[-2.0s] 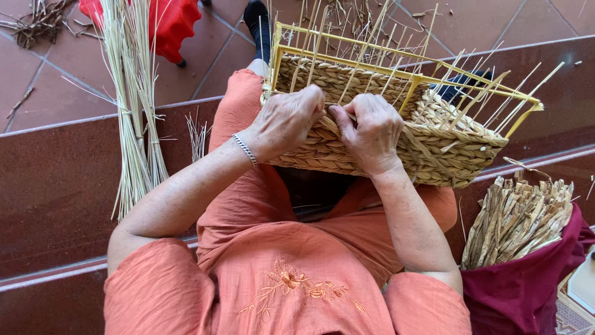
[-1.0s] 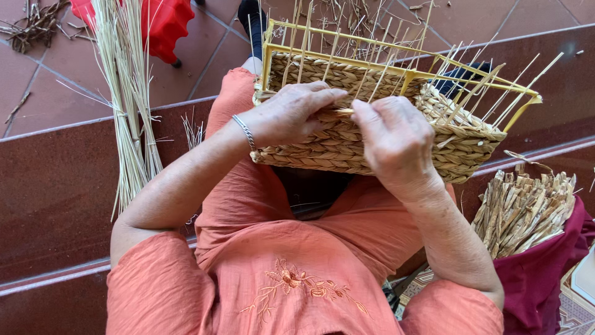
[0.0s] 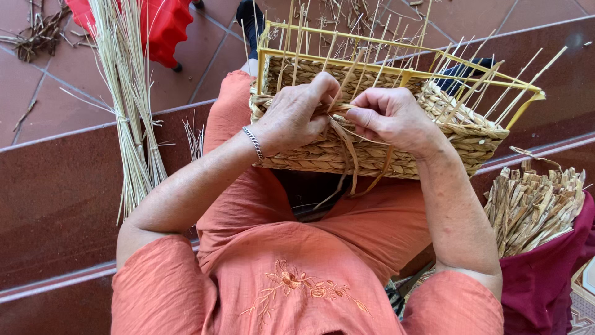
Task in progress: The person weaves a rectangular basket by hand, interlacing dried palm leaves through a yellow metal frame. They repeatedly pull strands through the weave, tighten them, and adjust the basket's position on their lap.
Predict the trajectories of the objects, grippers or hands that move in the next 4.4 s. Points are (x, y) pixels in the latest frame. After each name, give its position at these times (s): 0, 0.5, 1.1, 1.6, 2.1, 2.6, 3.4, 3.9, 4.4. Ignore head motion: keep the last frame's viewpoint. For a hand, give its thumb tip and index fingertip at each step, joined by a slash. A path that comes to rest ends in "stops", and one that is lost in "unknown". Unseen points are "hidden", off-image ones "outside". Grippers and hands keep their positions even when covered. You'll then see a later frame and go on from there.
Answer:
woven basket with yellow metal frame: (381, 107) (384, 106) (385, 106) (384, 109) (384, 108) (387, 107) (376, 122) (377, 122) (398, 113)
dried palm weaving strands: (340, 116) (339, 115) (351, 118) (358, 118) (368, 125) (363, 117) (363, 138) (359, 140) (367, 124)
left hand: (327, 113)/(332, 89) (327, 105)/(328, 99) (333, 96)/(328, 49) (338, 105)/(349, 97) (357, 124)/(350, 109) (332, 122)/(348, 109) (339, 94)/(342, 80) (336, 100)/(336, 93) (333, 123)/(340, 116)
right hand: (351, 113)/(348, 117) (348, 106)/(352, 107) (357, 131)/(386, 122) (374, 131)/(376, 119) (381, 112)/(385, 114) (363, 107)/(381, 106) (517, 168)/(515, 169) (531, 186)/(533, 191) (388, 130)/(395, 132)

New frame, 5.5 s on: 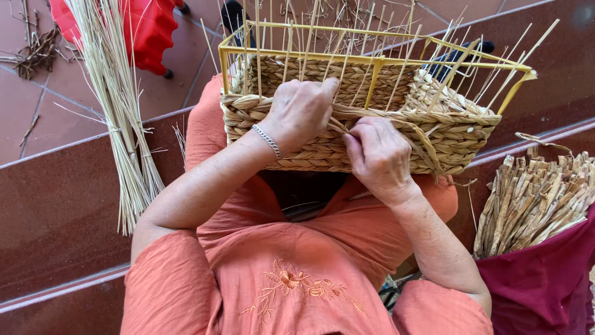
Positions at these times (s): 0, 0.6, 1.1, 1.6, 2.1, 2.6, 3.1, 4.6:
woven basket with yellow metal frame: (363, 104) (362, 104) (365, 105) (362, 111) (362, 118) (373, 107) (371, 105) (364, 105)
dried palm weaving strands: (342, 119) (359, 134) (347, 129) (362, 135) (359, 140) (372, 137) (342, 123) (379, 130)
single dried palm strip: hidden hidden hidden hidden (563, 206) (592, 153) (442, 133) (411, 147)
left hand: (325, 98)/(329, 89) (343, 130)/(335, 114) (325, 112)/(329, 107) (328, 91)/(334, 78) (323, 93)/(322, 88) (332, 103)/(338, 95) (320, 125)/(323, 120) (357, 125)/(353, 112)
right hand: (347, 134)/(355, 131) (362, 106)/(359, 99) (347, 105)/(367, 111) (482, 167)/(488, 174) (561, 189)/(562, 192) (588, 151)/(579, 151) (344, 115)/(346, 111) (388, 108)/(385, 108)

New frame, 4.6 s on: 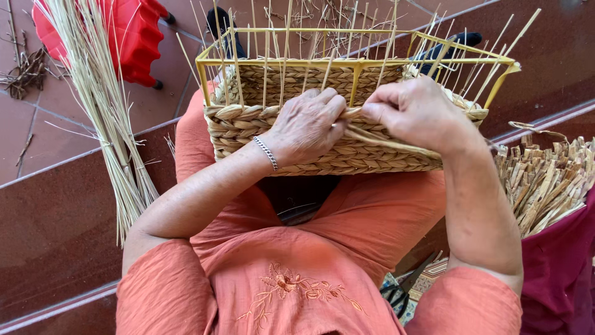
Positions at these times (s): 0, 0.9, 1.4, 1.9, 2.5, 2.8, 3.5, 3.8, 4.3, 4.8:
woven basket with yellow metal frame: (346, 106) (346, 104) (344, 106) (347, 107) (345, 109) (347, 108) (347, 110) (339, 111) (333, 111) (340, 111)
dried palm weaving strands: (363, 130) (358, 123) (381, 134) (354, 64) (345, 64) (348, 66) (373, 113) (367, 129) (379, 140) (383, 140)
left hand: (341, 127)/(336, 113) (331, 94)/(332, 49) (328, 114)/(349, 93) (336, 97)/(332, 77) (347, 111)/(334, 115) (327, 136)/(336, 112) (202, 61)/(205, 75) (190, 62)/(192, 75) (197, 65)/(197, 77) (269, 89)/(268, 79)
right hand: (368, 108)/(367, 107) (375, 124)/(398, 115) (413, 149)/(419, 138) (367, 91)/(364, 87) (356, 95)/(344, 79) (375, 85)/(365, 78) (387, 98)/(378, 106) (390, 125)/(378, 139) (461, 146)/(436, 151) (514, 157)/(518, 157)

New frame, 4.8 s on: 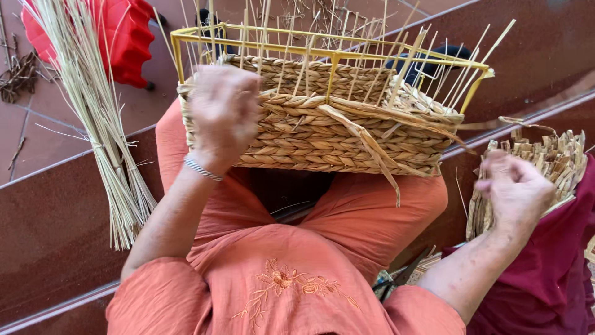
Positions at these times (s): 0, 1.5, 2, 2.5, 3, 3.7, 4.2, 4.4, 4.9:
dried palm weaving strands: (367, 135) (358, 114) (373, 118) (390, 115) (395, 110) (387, 117) (390, 115) (385, 115) (383, 107)
left hand: (253, 86)/(250, 75) (332, 120)/(347, 113) (343, 91)/(360, 65) (358, 108)/(376, 94) (371, 100)/(378, 87) (357, 93)/(355, 47) (377, 93)/(378, 93) (373, 100)/(383, 92) (371, 125)/(380, 108)
right hand: (498, 150)/(503, 150) (362, 101)/(377, 101) (384, 125)/(402, 113) (410, 124)/(417, 117) (418, 104)/(417, 104) (404, 115)/(415, 111) (389, 126)/(393, 122) (373, 142)/(389, 126) (396, 106)/(396, 98)

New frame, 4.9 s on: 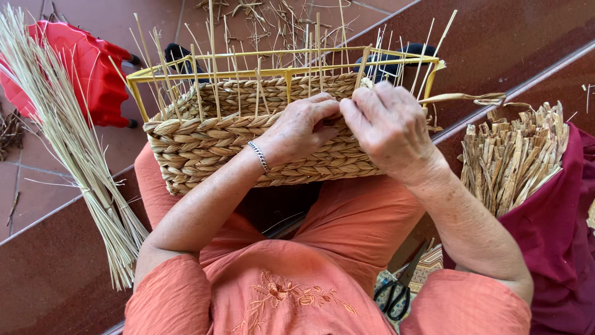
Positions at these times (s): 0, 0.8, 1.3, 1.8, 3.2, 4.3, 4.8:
woven basket with yellow metal frame: (286, 119) (284, 118) (287, 122) (300, 123) (283, 119) stops
dried palm weaving strands: (339, 114) (347, 122) (365, 129) (371, 132) (359, 119) (369, 121) (377, 123)
left hand: (335, 132)/(341, 114) (334, 116)/(330, 111) (330, 100)/(330, 87) (339, 110)/(336, 96) (329, 97)/(339, 77) (349, 118)/(351, 106) (349, 95)/(349, 52)
right hand: (353, 110)/(351, 103) (351, 112)/(370, 113) (483, 118)/(479, 123) (528, 139)/(525, 141) (361, 141)/(373, 128) (374, 108)/(391, 105) (393, 116)/(402, 113)

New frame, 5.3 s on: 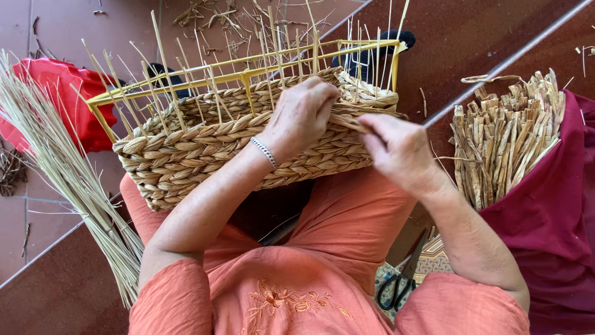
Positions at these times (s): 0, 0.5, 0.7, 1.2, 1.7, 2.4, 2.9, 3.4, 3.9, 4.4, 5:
dried palm weaving strands: (348, 117) (354, 110) (357, 113) (354, 115) (360, 112) (361, 101) (376, 102) (369, 106) (377, 104) (381, 96) (394, 105)
left hand: (329, 101)/(334, 94) (334, 109)/(337, 104) (341, 121)/(342, 90) (328, 109)/(331, 107) (331, 90)/(339, 63) (349, 117)/(356, 103) (358, 100)/(357, 88) (352, 92)/(349, 79) (349, 92)/(353, 94) (364, 108)/(380, 86) (371, 107)/(372, 110)
right hand: (361, 133)/(359, 120) (366, 88)/(366, 90) (368, 90)/(368, 98) (346, 97)/(365, 95) (364, 135)/(383, 115) (376, 95)/(374, 87) (376, 89)/(385, 81) (382, 100)/(399, 99) (375, 118)/(390, 107) (383, 95)/(391, 93) (408, 82)/(409, 88)

